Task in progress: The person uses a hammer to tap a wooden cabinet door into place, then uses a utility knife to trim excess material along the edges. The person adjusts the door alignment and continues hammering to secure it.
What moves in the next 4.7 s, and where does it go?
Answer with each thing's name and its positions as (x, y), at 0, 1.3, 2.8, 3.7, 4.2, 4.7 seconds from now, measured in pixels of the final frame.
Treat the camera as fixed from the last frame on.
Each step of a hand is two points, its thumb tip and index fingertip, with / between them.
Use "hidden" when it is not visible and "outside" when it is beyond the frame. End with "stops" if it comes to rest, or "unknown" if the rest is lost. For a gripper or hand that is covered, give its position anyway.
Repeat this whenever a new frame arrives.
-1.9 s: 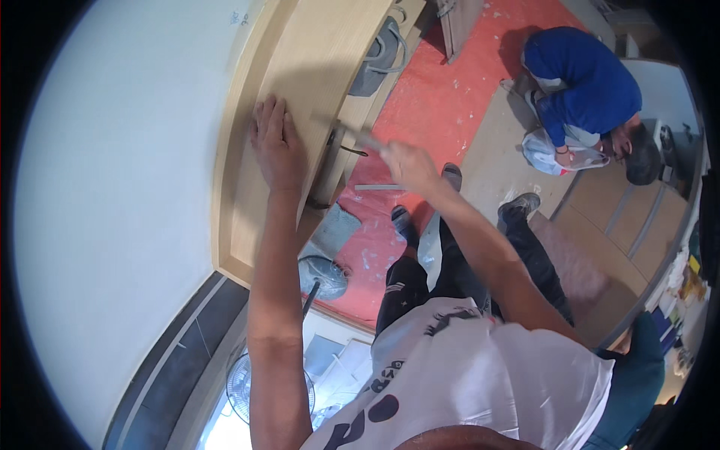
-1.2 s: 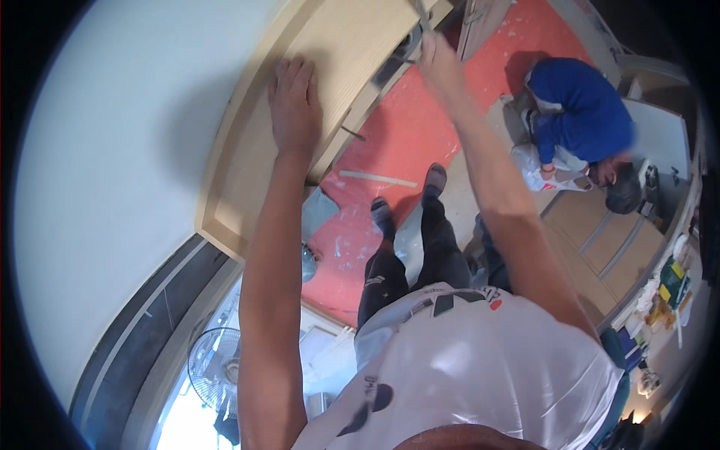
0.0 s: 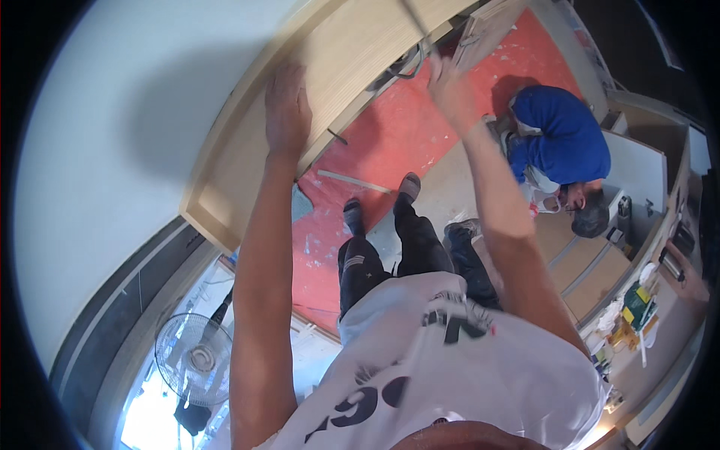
long metal file: (425, 39) hidden (429, 74) (434, 64) (460, 10) (481, 5)
left hand: (301, 85)/(301, 68) (308, 117)/(283, 87) (376, 32)/(370, 16) (382, 33)/(376, 17) (390, 31)/(386, 14) (381, 32)/(376, 15)
right hand: (416, 85)/(424, 86) (431, 123)/(433, 125) (449, 80)/(448, 79) (456, 72)/(455, 73) (471, 35)/(471, 32) (470, 27)/(471, 28)

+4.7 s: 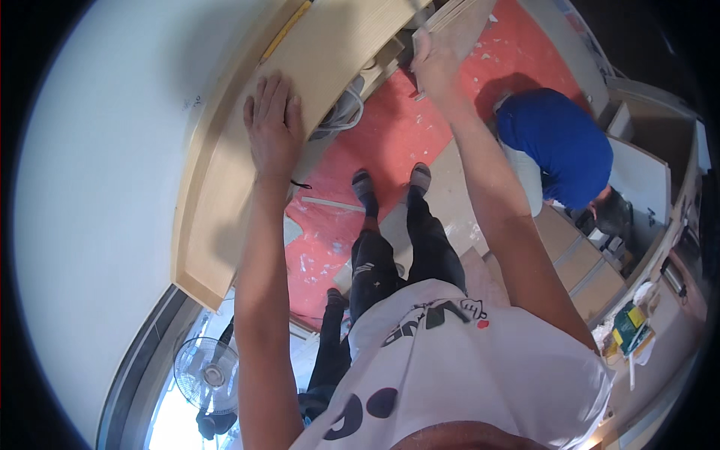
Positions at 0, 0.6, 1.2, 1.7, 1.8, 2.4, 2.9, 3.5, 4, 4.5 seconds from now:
long metal file: (421, 20) (380, 79) (383, 56) (382, 55) (382, 102) (429, 4) (389, 42) (374, 115) (397, 25) (377, 99)
right hand: (409, 55)/(412, 54) (404, 107)/(411, 108) (408, 90)/(417, 93) (399, 89)/(412, 98) (405, 118)/(413, 121) (422, 55)/(426, 56) (396, 80)/(396, 79) (398, 120)/(404, 117) (407, 69)/(418, 79) (395, 113)/(410, 121)

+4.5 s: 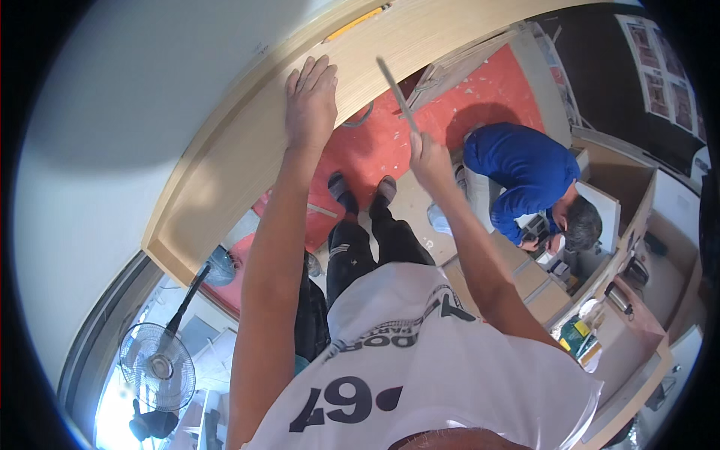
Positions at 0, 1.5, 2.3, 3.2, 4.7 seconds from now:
long metal file: (403, 106) (428, 54) hidden hidden (478, 61)
left hand: (334, 81)/(334, 68) (342, 83)/(344, 69) (311, 127)/(279, 106) (392, 83)/(372, 54) (323, 166)/(316, 136)
right hand: (417, 121)/(422, 132) (425, 93)/(426, 105) (467, 85)/(467, 82) (553, 116)/(545, 118) (474, 77)/(466, 83)

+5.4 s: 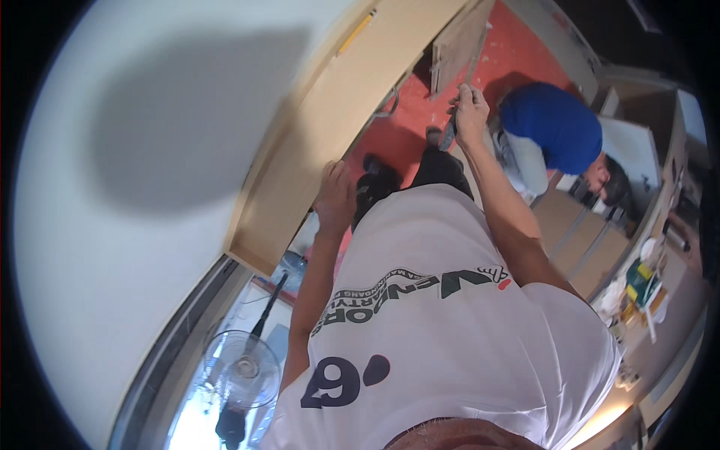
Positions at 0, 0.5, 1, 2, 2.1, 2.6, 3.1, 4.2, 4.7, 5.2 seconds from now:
long metal file: (468, 79) (403, 150) (420, 123) hidden hidden hidden hidden (419, 46) stops
yellow utility knife: hidden hidden hidden hidden hidden hidden hidden (452, 205) (457, 188) (508, 169)
left hand: (350, 182)/(345, 167) (316, 157)/(308, 134) (324, 172)/(300, 140) (313, 173)/(290, 146) (313, 171)/(290, 144) (308, 173)/(290, 145) (309, 169)/(293, 145) (312, 145)/(308, 126) (305, 147)/(301, 128) (306, 149)/(301, 128)
right hand: (458, 86)/(451, 86) (389, 169)/(387, 173) (405, 146)/(402, 147) (404, 38)/(403, 36) (405, 41)/(406, 39) (403, 54)/(404, 54) (339, 162)/(338, 153) (453, 202)/(459, 197) (466, 185)/(468, 172) (513, 186)/(510, 154)

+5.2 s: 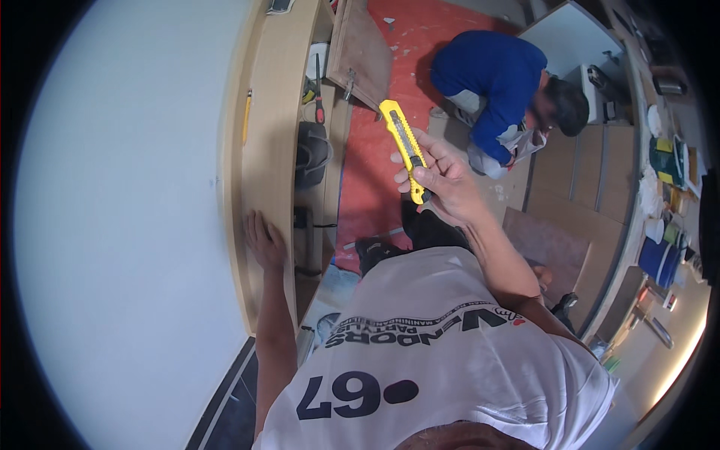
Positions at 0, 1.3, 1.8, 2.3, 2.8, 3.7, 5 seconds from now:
yellow utility knife: (405, 151) (420, 105) (429, 32) outside hidden hidden outside
left hand: (270, 226)/(259, 212) (267, 230)/(256, 217) (291, 115)/(284, 108) outside outside outside outside
right hand: (414, 165)/(405, 135) (420, 113)/(408, 91) (422, 19)/(421, 18) outside outside outside outside

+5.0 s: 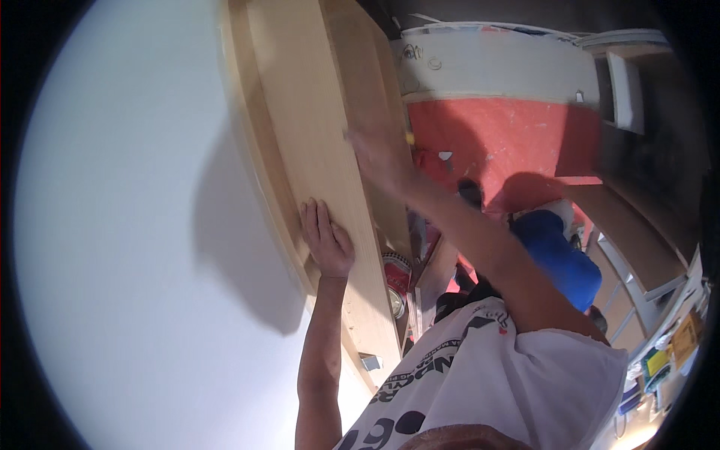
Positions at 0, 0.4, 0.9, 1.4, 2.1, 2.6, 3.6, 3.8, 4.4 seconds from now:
yellow utility knife: (403, 138) (384, 57) (402, 158) (412, 247) hidden hidden (342, 2) (366, 20) (431, 81)
right hand: (352, 146)/(349, 139) (327, 41)/(322, 35) outside (379, 257)/(374, 249) outside (325, 4)/(331, 4) (334, 8)/(329, 3) outside (369, 71)/(363, 64)

